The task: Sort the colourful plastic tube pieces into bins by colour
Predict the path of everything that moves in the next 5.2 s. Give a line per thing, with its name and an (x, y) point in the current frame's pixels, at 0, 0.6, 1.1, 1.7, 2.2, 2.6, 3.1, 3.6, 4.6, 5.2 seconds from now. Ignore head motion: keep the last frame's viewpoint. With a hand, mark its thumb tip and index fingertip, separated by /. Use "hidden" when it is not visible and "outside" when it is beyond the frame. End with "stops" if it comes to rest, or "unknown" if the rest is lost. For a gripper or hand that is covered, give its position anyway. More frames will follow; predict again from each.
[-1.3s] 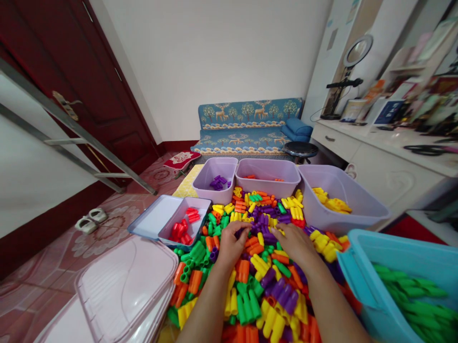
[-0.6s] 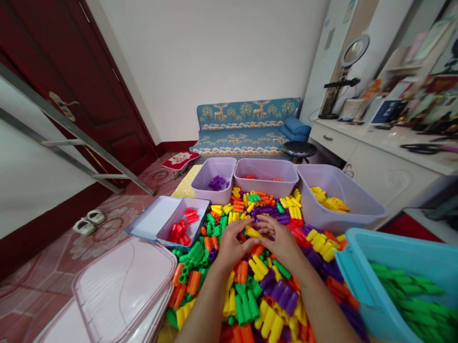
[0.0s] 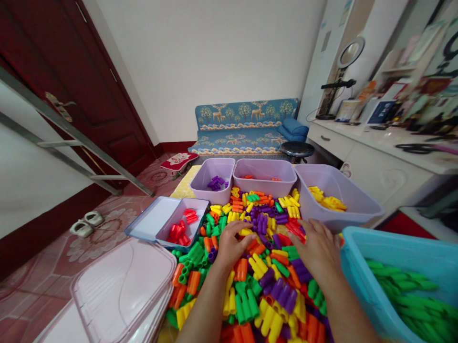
yellow tube piece: (246, 232) (247, 225) (249, 230) (255, 240) (283, 206) hidden hidden hidden hidden hidden
green tube piece: (253, 198) (253, 198) (253, 198) (253, 198) (253, 198) (253, 198) (251, 198) (254, 217) (329, 206) hidden
left hand: (255, 235)/(254, 227) (247, 229)/(248, 220) (250, 230)/(247, 239) (250, 229)/(253, 233) (248, 228)/(252, 232) stops
right hand: (294, 231)/(300, 221) (276, 232)/(280, 223) (252, 236)/(251, 230) (264, 235)/(262, 225) (283, 213)/(283, 214) (315, 199)/(314, 199) (254, 211)/(250, 194) (258, 220)/(252, 210) (327, 215)/(323, 212) (345, 226)/(335, 223)

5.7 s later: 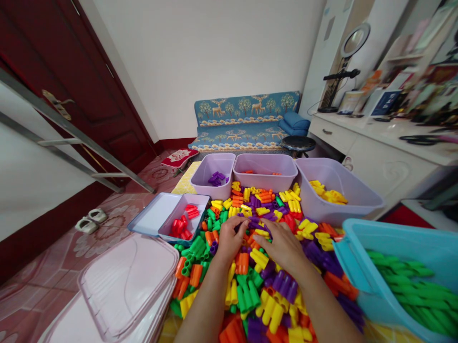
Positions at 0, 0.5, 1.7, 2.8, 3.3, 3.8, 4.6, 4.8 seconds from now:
purple tube piece: (253, 225) (248, 223) (219, 178) hidden hidden hidden hidden hidden
orange tube piece: hidden hidden hidden (244, 217) (251, 226) stops
left hand: (248, 222)/(251, 222) (251, 229)/(254, 217) (223, 185)/(210, 176) (242, 222)/(249, 214) (250, 222)/(251, 229) stops

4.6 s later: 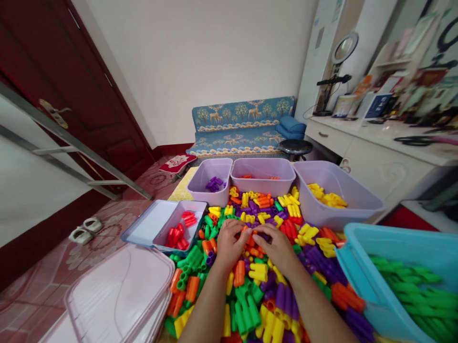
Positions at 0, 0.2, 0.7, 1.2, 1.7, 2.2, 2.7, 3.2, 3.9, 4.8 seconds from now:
orange tube piece: (248, 235) (250, 235) (248, 234) (250, 237) (249, 228) (250, 227) (262, 223) (265, 164) hidden hidden
pile of colourful tube pieces: (257, 263) (257, 263) (257, 263) (257, 263) (257, 263) (257, 263) (257, 263) (257, 263) (257, 263) (267, 273)
left hand: (251, 229)/(251, 235) (250, 228)/(251, 234) (248, 234)/(251, 236) (247, 235)/(251, 233) (244, 229)/(248, 225) (246, 228)/(248, 222) (246, 228)/(250, 226) (245, 228)/(249, 228) (245, 228)/(249, 227) (259, 257)/(267, 251)
right hand: (255, 235)/(252, 232) (256, 235)/(252, 232) (255, 236)/(252, 232) (256, 237)/(255, 235) (257, 234)/(256, 228) (256, 235)/(255, 221) (266, 226)/(265, 221) (269, 179)/(274, 169) (267, 325)/(254, 286) outside

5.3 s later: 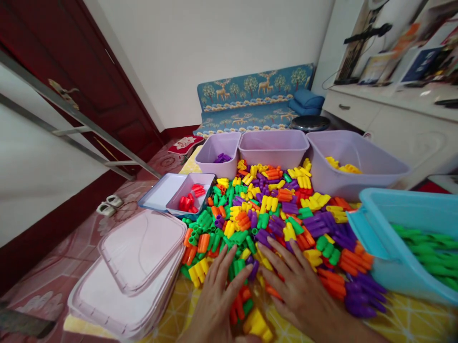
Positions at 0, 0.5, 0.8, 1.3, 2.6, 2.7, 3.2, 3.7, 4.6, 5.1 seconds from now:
pile of colourful tube pieces: (268, 233) (267, 220) (267, 215) (270, 217) (269, 219) (270, 219) (269, 217) (267, 222) (276, 224) (267, 219)
left hand: (256, 333)/(251, 270) (261, 248)/(269, 211) (257, 205)/(267, 184) (219, 245)/(225, 230) (212, 288)/(210, 266) (213, 288)/(208, 265) (230, 280)/(230, 253) (253, 237)/(263, 218) (262, 209)/(260, 198) (257, 204)/(257, 193)
right hand: (267, 293)/(258, 269) (269, 231)/(262, 219) (268, 198)/(263, 190) (235, 311)/(232, 291) (198, 241)/(192, 236) (195, 238)/(186, 231) (223, 231)/(221, 232) (272, 194)/(270, 187) (324, 299)/(350, 264) (269, 221)/(268, 196)

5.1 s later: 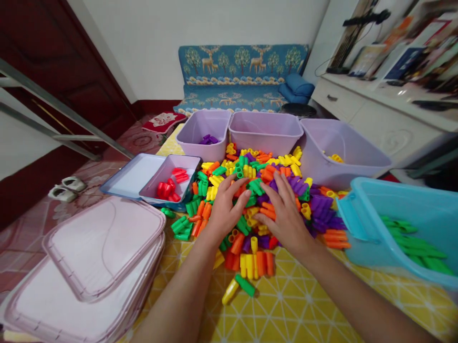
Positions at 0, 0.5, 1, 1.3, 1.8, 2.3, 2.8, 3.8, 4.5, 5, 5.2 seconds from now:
green tube piece: (255, 187) (252, 179) (255, 169) (271, 163) outside (393, 215) stops
orange tube piece: hidden hidden hidden hidden hidden (276, 171) (263, 173) (254, 175) (275, 110) hidden hidden
left hand: (248, 193)/(248, 181) (251, 192)/(248, 176) (248, 175)/(243, 158) (254, 181)/(254, 169) (260, 187)/(263, 177) (250, 178)/(253, 170) (255, 184)/(254, 165) (253, 178)/(256, 172) (250, 176)/(255, 174) (250, 175)/(253, 178) (248, 175)/(253, 178)
right hand: (259, 210)/(261, 184) (264, 175)/(265, 163) (260, 178)/(258, 168) (280, 166)/(277, 161) outside/(455, 148) (298, 160)/(302, 149) (263, 179)/(260, 161) (259, 177)/(256, 174) (293, 154)/(298, 141) (272, 165)/(271, 150) (259, 160)/(251, 144)

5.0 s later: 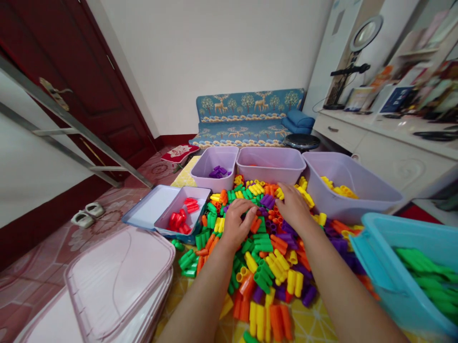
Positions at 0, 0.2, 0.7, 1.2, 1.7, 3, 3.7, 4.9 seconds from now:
yellow tube piece: (256, 190) (256, 190) (262, 204) (332, 165) hidden hidden hidden hidden
purple tube piece: hidden hidden hidden (280, 223) (278, 220) (214, 173) (220, 171) (220, 171)
green tube piece: hidden hidden hidden hidden hidden (250, 210) (250, 210) (279, 190)
left hand: (257, 209)/(261, 212) (256, 209)/(261, 212) (253, 207)/(257, 198) (254, 208)/(260, 206) (255, 209)/(260, 208) (210, 178)/(208, 162) (243, 196)/(241, 190) (258, 209)/(258, 198)
right hand: (279, 198)/(277, 184) (266, 193)/(258, 178) (261, 207)/(260, 201) (326, 183)/(322, 180) (277, 225)/(272, 213) (260, 211)/(256, 207) (266, 210)/(261, 206) (285, 195)/(289, 187)

